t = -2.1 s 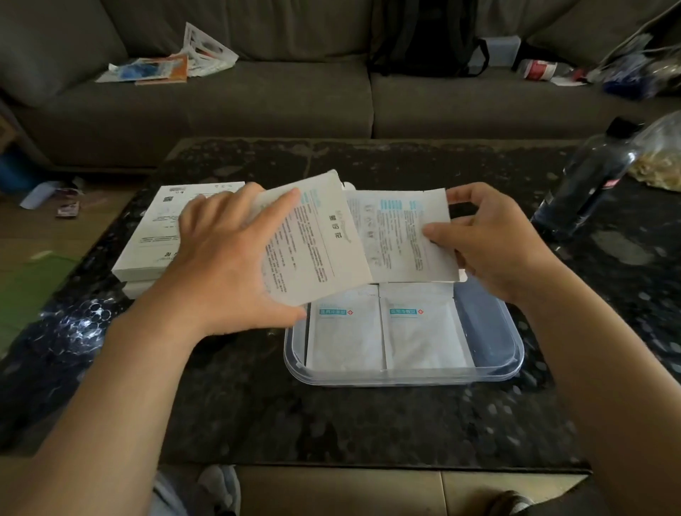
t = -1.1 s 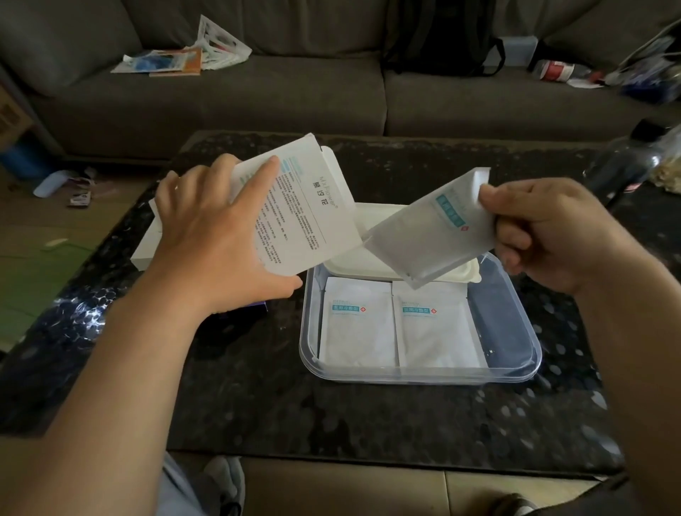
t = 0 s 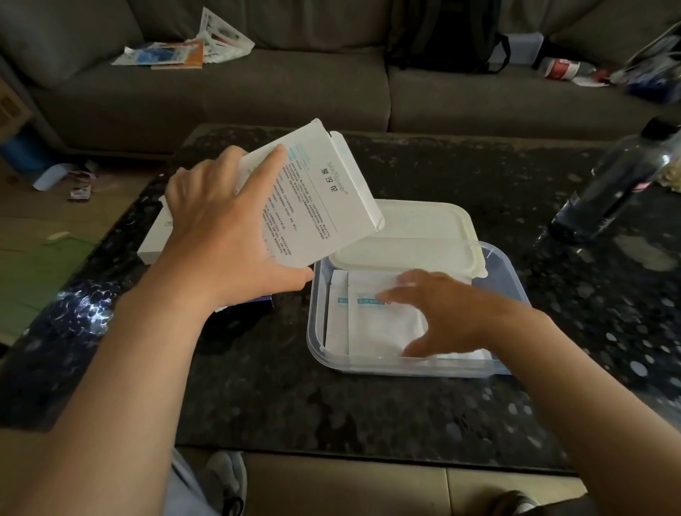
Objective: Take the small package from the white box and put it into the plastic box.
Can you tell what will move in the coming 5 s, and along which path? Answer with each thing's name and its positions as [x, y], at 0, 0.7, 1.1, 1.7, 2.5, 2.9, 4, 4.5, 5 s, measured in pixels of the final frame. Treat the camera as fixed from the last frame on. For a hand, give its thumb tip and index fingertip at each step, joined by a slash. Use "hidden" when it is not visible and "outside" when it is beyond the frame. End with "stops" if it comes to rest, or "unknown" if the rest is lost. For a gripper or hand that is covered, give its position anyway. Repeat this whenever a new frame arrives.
white printed cardboard box: [285, 202] [307, 238] [309, 240] [312, 238] [367, 255] [316, 213] [325, 212] [348, 255] [344, 254]
white sachet with teal label: [385, 314] [372, 318] [365, 320] [388, 328] stops
white sachet with teal label: hidden hidden hidden hidden [462, 254] [472, 221] [426, 316] [440, 322] [441, 324]
left hand: [312, 276]/[278, 153] [330, 303]/[313, 179] [335, 303]/[315, 181] [336, 306]/[319, 183] [370, 326]/[381, 204] [341, 290]/[316, 163] [343, 290]/[318, 164] [355, 322]/[355, 199] [353, 320]/[349, 202]
right hand: [400, 351]/[377, 292] [393, 350]/[365, 302] [385, 351]/[355, 301] [403, 302]/[379, 289] [423, 248]/[423, 231] [488, 214]/[503, 188] [400, 318]/[401, 275] [428, 351]/[398, 287] [420, 358]/[399, 283]

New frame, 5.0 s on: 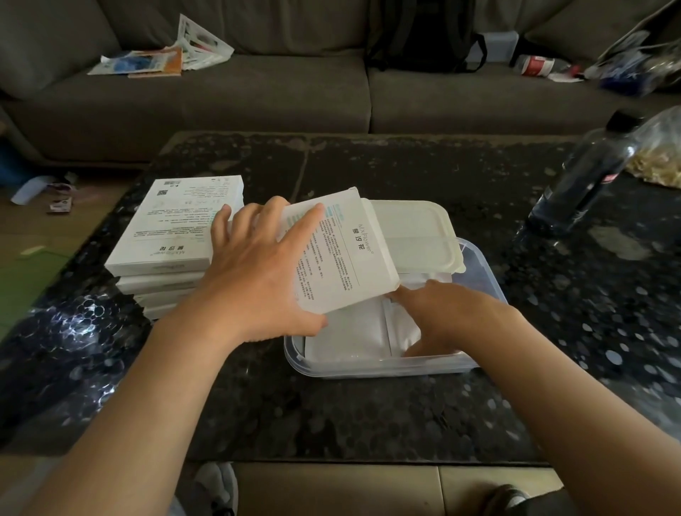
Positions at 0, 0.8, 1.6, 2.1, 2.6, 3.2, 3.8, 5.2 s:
white printed cardboard box: [316, 257] [342, 264] [346, 242] [355, 220] [436, 172] [570, 272] [537, 284] [555, 288]
white printed cardboard box: [179, 222] [179, 222] [179, 222] [179, 222] [179, 222] [179, 222] [179, 222] [93, 209]
white sachet with teal label: [418, 322] [431, 328] stops
left hand: [328, 323]/[319, 204] [352, 339]/[355, 208] [358, 326]/[339, 175] [417, 332]/[337, 100] [388, 278]/[344, 164] [401, 301]/[398, 281] [345, 280]/[348, 262] [127, 211]/[127, 200]
right hand: [400, 357]/[378, 283] [392, 262]/[397, 250] [416, 238]/[407, 224] [398, 219]/[394, 197] [530, 179]/[529, 169] [605, 329]/[616, 303] [567, 316]/[575, 321] [244, 191]/[257, 180]

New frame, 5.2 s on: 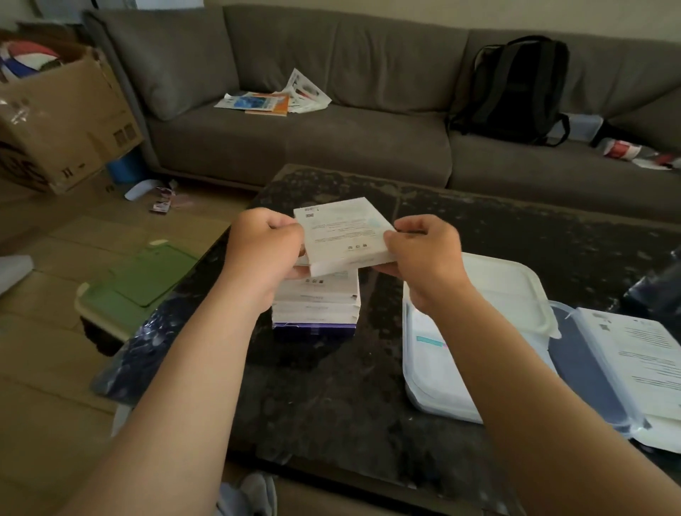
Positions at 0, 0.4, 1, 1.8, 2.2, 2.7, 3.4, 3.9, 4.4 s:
white printed cardboard box: [343, 234] [424, 255] [467, 305] [463, 292] [453, 286] [454, 286] [459, 285] [452, 276] [456, 286]
left hand: [297, 231]/[302, 223] [374, 225]/[379, 226] [460, 290]/[442, 270] [463, 285]/[439, 258] [453, 278]/[428, 254] [438, 274]/[430, 255] [432, 270]/[429, 250] [424, 264]/[424, 246] [434, 274]/[431, 254]
right hand: [384, 230]/[394, 222] [499, 250]/[502, 243] [510, 308]/[539, 263] [527, 294]/[526, 303] [557, 293]/[551, 303] [567, 289]/[556, 286] [554, 301]/[534, 299] [545, 294]/[548, 268] [535, 296]/[526, 290]

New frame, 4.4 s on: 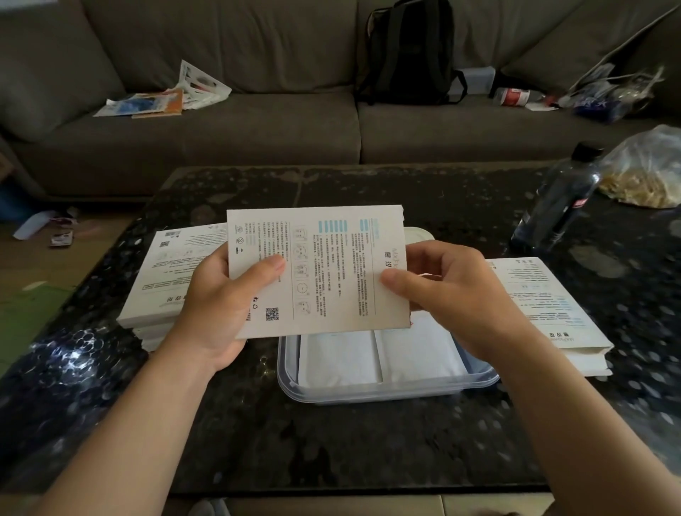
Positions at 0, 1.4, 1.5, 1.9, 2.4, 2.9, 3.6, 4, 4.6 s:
white printed cardboard box: [318, 271] [314, 281] [312, 281] [320, 290] [322, 286] [315, 284] [306, 282] [297, 276] [266, 256]
white sachet with teal label: hidden hidden hidden hidden hidden hidden [391, 275] [388, 264] [387, 231]
left hand: [281, 266]/[284, 244] [330, 352]/[315, 213] [328, 350]/[313, 215] [332, 357]/[327, 228] [334, 352]/[329, 224] [328, 349]/[327, 224] [321, 346]/[317, 224] [318, 341]/[308, 218] [300, 323]/[265, 196]
right hand: [383, 267]/[382, 261] [359, 270]/[357, 267] [374, 257]/[360, 261] [366, 291]/[368, 267] [369, 288]/[366, 262] [378, 278]/[365, 262] [392, 257]/[394, 272] [396, 254]/[400, 216] [447, 208]/[440, 201]

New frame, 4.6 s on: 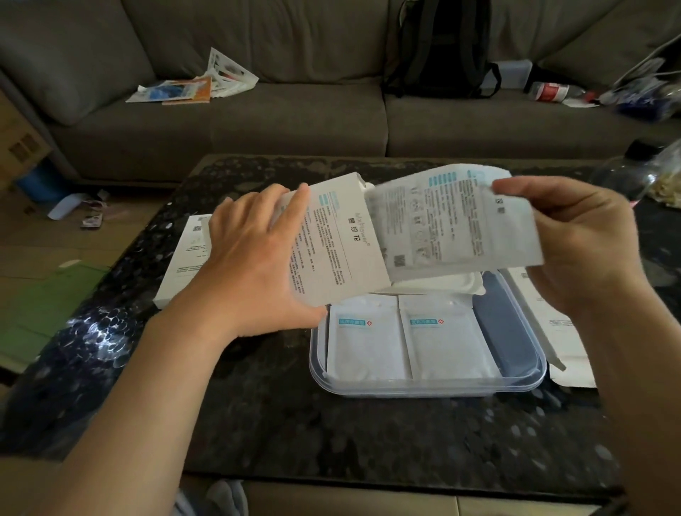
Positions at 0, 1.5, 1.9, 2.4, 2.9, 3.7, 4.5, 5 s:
white printed cardboard box: [306, 245] [292, 238] [298, 244] [314, 256] [346, 272] [346, 274] [349, 275] [337, 269]
white sachet with teal label: [452, 221] [366, 339] [365, 340] [368, 348] stops
left hand: [338, 314]/[307, 184] [320, 307]/[280, 180] [327, 312]/[292, 187] [337, 325]/[312, 197] [359, 342]/[352, 219] [362, 339]/[357, 223] [363, 341]/[360, 224] [353, 333]/[348, 217]
right hand: [504, 202]/[497, 194] [378, 374]/[347, 314] [374, 374]/[343, 317] [406, 262]/[409, 265] [400, 271]/[417, 258] [402, 273]/[417, 257] [394, 285]/[397, 254] [410, 263]/[410, 266]

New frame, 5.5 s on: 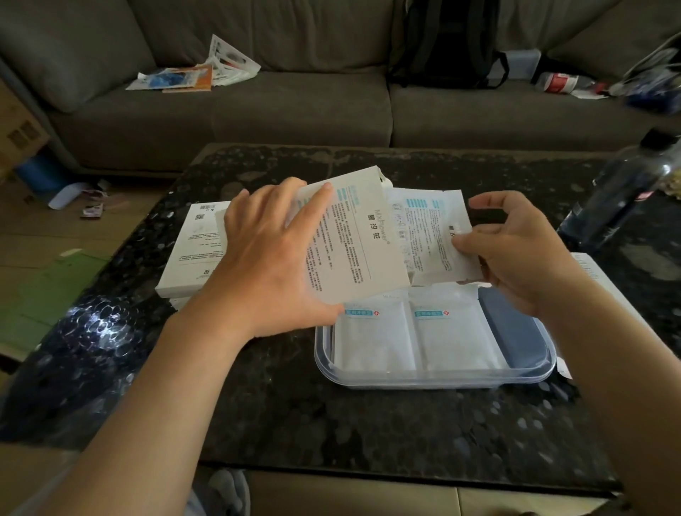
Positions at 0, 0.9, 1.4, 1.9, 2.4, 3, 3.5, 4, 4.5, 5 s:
white printed cardboard box: [321, 243] [313, 233] [322, 238] [331, 242] [333, 246] [335, 248] [345, 256] [361, 266] [339, 259] [302, 233]
white sachet with teal label: [433, 236] [489, 275] [453, 307] [448, 327] [449, 327] [451, 330] [463, 334] stops
white sachet with teal label: hidden hidden hidden hidden hidden hidden hidden hidden [428, 252] [421, 228]
left hand: [352, 309]/[328, 193] [338, 301]/[310, 189] [342, 306]/[322, 192] [349, 312]/[330, 196] [353, 315]/[334, 199] [354, 317]/[335, 203] [358, 325]/[350, 208] [372, 336]/[371, 216] [358, 326]/[352, 211] [336, 298]/[305, 189]
right hand: [444, 234]/[462, 203] [500, 218]/[497, 221] [444, 288]/[441, 244] [418, 364]/[402, 293] [432, 366]/[424, 294] [427, 361]/[421, 306] [432, 255]/[440, 251] [406, 269]/[412, 247] [410, 250]/[419, 254] [455, 224]/[476, 195]

